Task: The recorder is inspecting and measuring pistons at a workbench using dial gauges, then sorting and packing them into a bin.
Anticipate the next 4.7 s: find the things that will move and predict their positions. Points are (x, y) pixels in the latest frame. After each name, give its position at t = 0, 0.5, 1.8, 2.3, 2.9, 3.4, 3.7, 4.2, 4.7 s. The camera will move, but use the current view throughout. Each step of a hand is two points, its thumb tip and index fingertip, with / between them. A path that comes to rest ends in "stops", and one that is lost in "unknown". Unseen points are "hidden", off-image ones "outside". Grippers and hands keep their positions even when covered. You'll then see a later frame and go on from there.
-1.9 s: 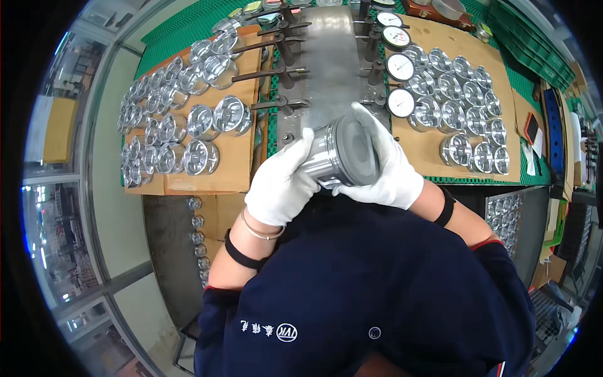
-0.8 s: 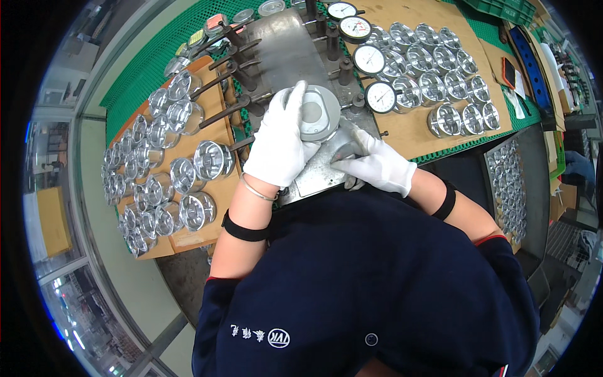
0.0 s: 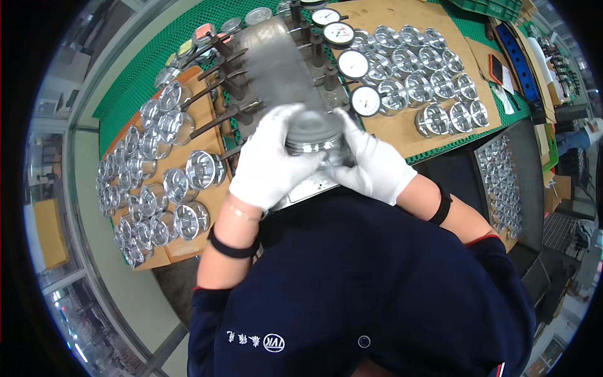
silver piston: (314, 138) (418, 136) hidden hidden hidden hidden hidden hidden hidden
bunch of four silver pistons: hidden hidden (452, 157) (524, 206) (510, 256) (517, 259) (509, 255) (494, 250) (488, 235)
bunch of four silver pistons: hidden hidden (420, 61) (412, 51) (352, 47) (376, 111) (497, 178) (509, 220) (490, 212)
left hand: (324, 149)/(303, 99) outside/(351, 367) (411, 169)/(407, 162) (388, 61)/(373, 43) (357, 53)/(342, 40) (375, 104)/(357, 89) (501, 179)/(497, 157) (493, 223)/(493, 216) (474, 216)/(478, 211)
right hand: (336, 164)/(341, 113) (426, 148)/(424, 143) (449, 173)/(442, 150) (516, 216)/(518, 205) (503, 260)/(501, 255) (512, 261)/(511, 259) (503, 255)/(502, 252) (487, 251)/(485, 250) (481, 236)/(480, 233)

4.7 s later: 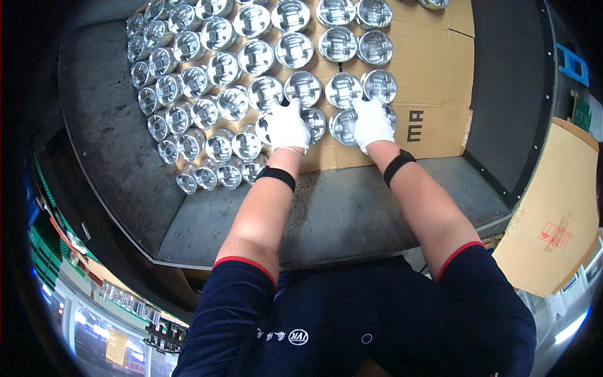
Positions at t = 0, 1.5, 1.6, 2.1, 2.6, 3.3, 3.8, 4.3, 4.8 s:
bunch of four silver pistons: (136, 305) (136, 305) (136, 305) (139, 297) (139, 290) (236, 325) (471, 236) (444, 78) (419, 39)
bunch of four silver pistons: (116, 295) (116, 295) (116, 295) (116, 295) (116, 295) (121, 275) (137, 293) (202, 297) (297, 213)
left hand: (300, 123)/(296, 101) (130, 311)/(124, 310) (136, 322)/(132, 320) (172, 323)/(169, 320) (154, 323)/(151, 321) (122, 271)/(117, 267) (130, 288)/(131, 284) (211, 310)/(188, 289) (308, 243)/(288, 210)
right hand: (357, 117)/(354, 107) (335, 169)/(340, 137) (215, 224)/(201, 192) (144, 304)/(128, 296) (143, 298)/(141, 292) (237, 336)/(238, 316) (454, 248)/(482, 215) (435, 87)/(438, 69) (412, 51)/(413, 31)

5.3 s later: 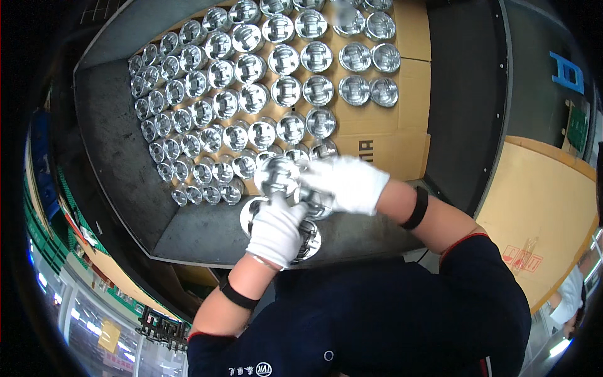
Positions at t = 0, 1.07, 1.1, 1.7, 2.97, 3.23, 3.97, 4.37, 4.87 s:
bunch of four silver pistons: (285, 209) (299, 188) (298, 189) (296, 182) hidden hidden hidden hidden hidden
large cardboard sheet with red symbols: (522, 256) (522, 256) (522, 256) (522, 256) (522, 256) (522, 256) (522, 256) (522, 256) (526, 219)
left hand: (294, 232)/(299, 208) (276, 188)/(268, 178) (276, 188)/(268, 177) (268, 182)/(265, 182) (265, 329)/(262, 316) (288, 333)/(283, 321) (273, 336)/(263, 321) (301, 312)/(293, 300) (377, 298)/(369, 283)
right hand: (322, 190)/(306, 173) (312, 186)/(325, 180) (311, 186)/(324, 180) (312, 184)/(328, 187) (270, 139)/(277, 128) (247, 175)/(252, 164) (437, 220)/(442, 204) (471, 303)/(475, 293) (536, 291)/(545, 289)

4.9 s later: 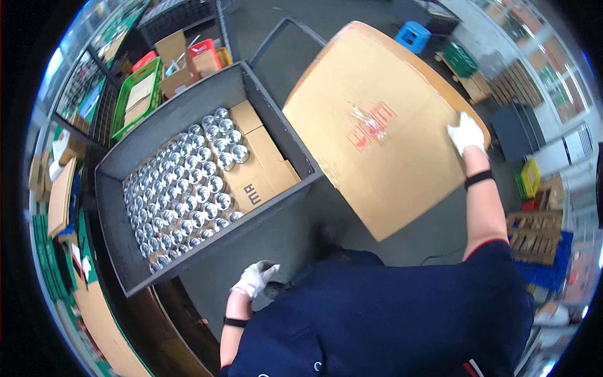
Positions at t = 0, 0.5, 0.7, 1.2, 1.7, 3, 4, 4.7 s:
large cardboard sheet with red symbols: (371, 125) (376, 117) (373, 117) (388, 129) (308, 126) (151, 205) (158, 213) (161, 219)
left hand: (278, 268)/(273, 265) (362, 203)/(354, 210) (363, 196)/(361, 204) (358, 209)/(351, 209) (241, 224)/(244, 221) (136, 245)/(135, 250) (153, 255)/(148, 255) (157, 265)/(154, 268)
right hand: (450, 127)/(462, 114) (454, 107)/(465, 101) (446, 108)/(460, 94) (477, 150)/(488, 141) (433, 170)/(445, 156) (195, 209)/(205, 204) (200, 210)/(210, 201) (199, 218)/(209, 213)

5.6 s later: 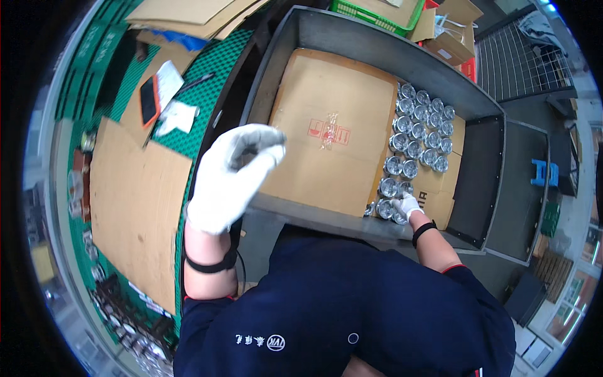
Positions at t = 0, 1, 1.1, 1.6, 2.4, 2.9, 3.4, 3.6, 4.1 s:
silver piston: hidden hidden hidden (170, 371) (154, 343) (145, 329) (140, 324) stops
left hand: (275, 152)/(273, 139) outside (172, 376)/(166, 376) (181, 369)/(180, 370) (158, 360)/(147, 353) (151, 342)/(129, 340) (147, 338)/(125, 335) stops
right hand: (390, 202)/(397, 197) (319, 188)/(317, 180) (272, 204)/(268, 196) (150, 319)/(145, 312) (160, 355)/(134, 345) (157, 353)/(150, 333) (158, 348)/(143, 324) stops

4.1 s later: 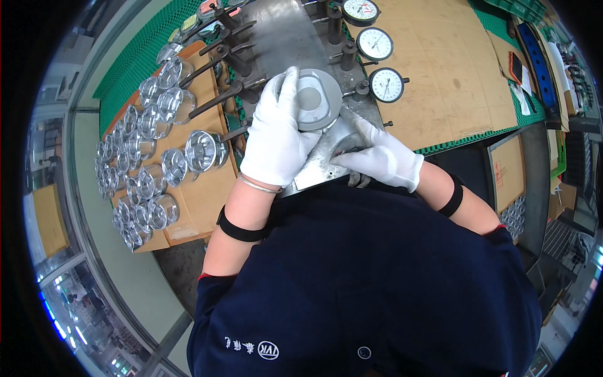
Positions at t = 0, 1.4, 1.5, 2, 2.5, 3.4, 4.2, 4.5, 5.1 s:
silver piston: (314, 99) (384, 18) stops
silver piston: (205, 151) (285, 165) (316, 162) (312, 123) (312, 102) (426, 35) (409, 22) stops
silver piston: (176, 166) (176, 166) (176, 166) (176, 166) (176, 166) (179, 169) (317, 164) (318, 138) (313, 102)
left hand: (312, 123)/(296, 68) (234, 167)/(262, 146) (264, 157)/(289, 147) (315, 146)/(303, 90) (313, 127)/(308, 69) (189, 184)/(177, 177) (268, 171)/(290, 167) (323, 166)/(302, 110) (310, 126)/(306, 69)
right hand: (336, 162)/(344, 108) (349, 186)/(309, 92) (336, 205)/(308, 96) (346, 159)/(339, 101) (339, 162)/(343, 110) (426, 40)/(423, 43) (332, 198)/(305, 100) (333, 159)/(310, 99) (342, 159)/(342, 108)

